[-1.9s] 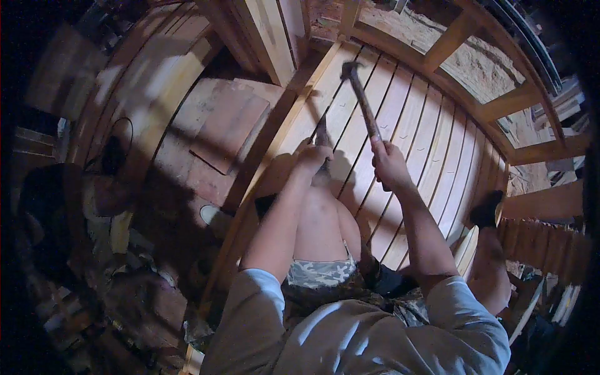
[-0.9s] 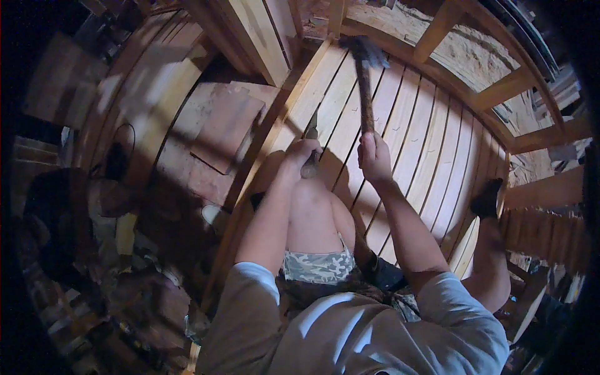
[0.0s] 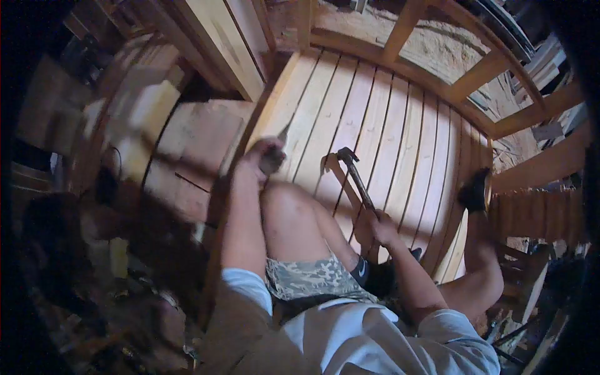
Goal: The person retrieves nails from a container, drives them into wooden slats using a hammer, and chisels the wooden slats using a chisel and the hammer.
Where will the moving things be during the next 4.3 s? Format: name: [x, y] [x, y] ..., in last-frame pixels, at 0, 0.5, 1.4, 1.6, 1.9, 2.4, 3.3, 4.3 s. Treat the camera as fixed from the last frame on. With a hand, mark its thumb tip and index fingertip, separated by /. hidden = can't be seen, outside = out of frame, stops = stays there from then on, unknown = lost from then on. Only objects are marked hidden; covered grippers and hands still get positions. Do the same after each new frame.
claw hammer: [359, 184] [366, 191] [366, 186] [363, 185] [374, 138] [355, 132] [347, 141] [364, 131]
wooden-handled chisel: [277, 148] [298, 144] [314, 149] stops
left hand: [276, 142]/[274, 146] [300, 141]/[299, 146] [318, 141]/[316, 146] [324, 143]/[322, 146] [326, 145]/[328, 153] [326, 145]/[328, 153] [323, 145]/[324, 151] [318, 147]/[316, 149]
right hand: [368, 211]/[368, 216] [375, 214]/[376, 217] [376, 216]/[375, 220] [374, 212]/[372, 219] [379, 172]/[375, 187] [360, 153]/[361, 171] [351, 163]/[354, 174] [369, 169]/[366, 184]

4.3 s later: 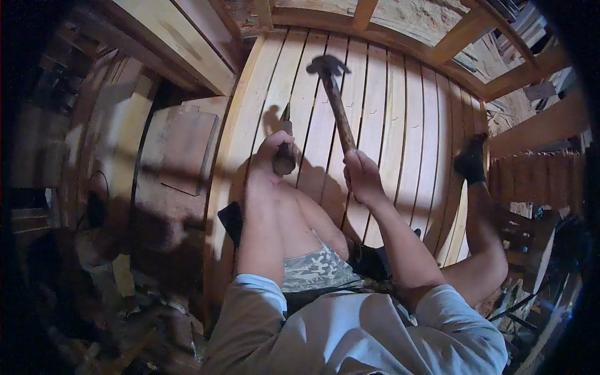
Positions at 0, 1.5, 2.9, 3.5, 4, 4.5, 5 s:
claw hammer: [338, 111] [354, 180] [355, 173] [353, 117] [350, 125] [346, 119] [356, 114]
wooden-handled chisel: [285, 137] [308, 142] [315, 150] stops
left hand: [289, 136]/[289, 138] [314, 145]/[316, 146] [321, 169]/[316, 170] [323, 169]/[317, 172] [323, 170]/[316, 172] [322, 165]/[316, 167] [324, 166]/[315, 167]
right hand: [350, 152]/[349, 168] [357, 214]/[362, 213] [359, 207]/[361, 209] [359, 148]/[360, 164] [360, 146]/[362, 159] [355, 147]/[356, 158] [358, 148]/[355, 158]

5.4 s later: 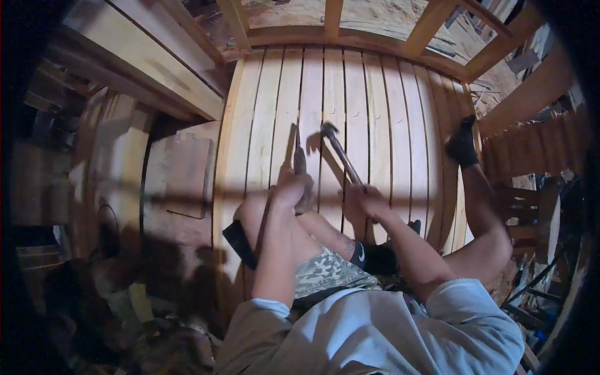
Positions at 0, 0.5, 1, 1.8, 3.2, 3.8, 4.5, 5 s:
claw hammer: [345, 161] [362, 185] [362, 184] [361, 183] [360, 130] [356, 113] [356, 138] [376, 180]
wooden-handled chisel: [300, 164] [319, 160] [322, 162] [325, 158] [329, 160] [330, 158] [329, 159] [352, 171]
left hand: [312, 181]/[310, 180] [327, 178]/[322, 176] [332, 179]/[329, 180] [333, 175]/[328, 177] [340, 179]/[331, 179] [340, 177]/[330, 180] [343, 178]/[333, 181] [361, 189]/[353, 180]
right hand: [353, 188]/[358, 193] [370, 220]/[370, 216] [370, 220]/[370, 216] [370, 219]/[369, 216] [370, 152]/[371, 165] [364, 139]/[364, 155] [363, 160]/[363, 174] [381, 214]/[382, 212]

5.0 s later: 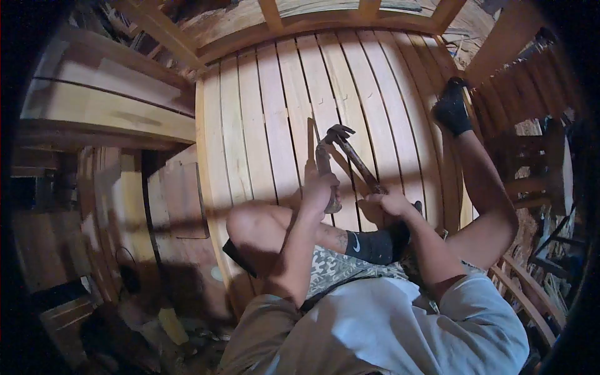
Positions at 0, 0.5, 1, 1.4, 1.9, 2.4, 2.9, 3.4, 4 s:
claw hammer: [357, 163] [364, 164] [358, 143] [366, 89] [342, 118] [343, 109] [374, 163] [403, 142] [406, 141]
wooden-handled chisel: [323, 163] [319, 154] [324, 153] [325, 152] [324, 150] [323, 150] [332, 178] [353, 164] [349, 154]
left hand: [336, 180]/[327, 172] [331, 167]/[329, 169] [338, 167]/[331, 174] [342, 162]/[333, 169] [342, 169]/[330, 175] [340, 169]/[330, 174] [347, 198]/[344, 197] [368, 181]/[365, 181] [364, 171]/[362, 172]
right hand: [369, 198]/[372, 195] [362, 197]/[363, 201] [363, 176]/[366, 179] [366, 129]/[362, 136] [354, 142]/[361, 149] [352, 137]/[357, 147] [388, 191]/[393, 190] [403, 174]/[409, 173] [401, 173]/[404, 175]

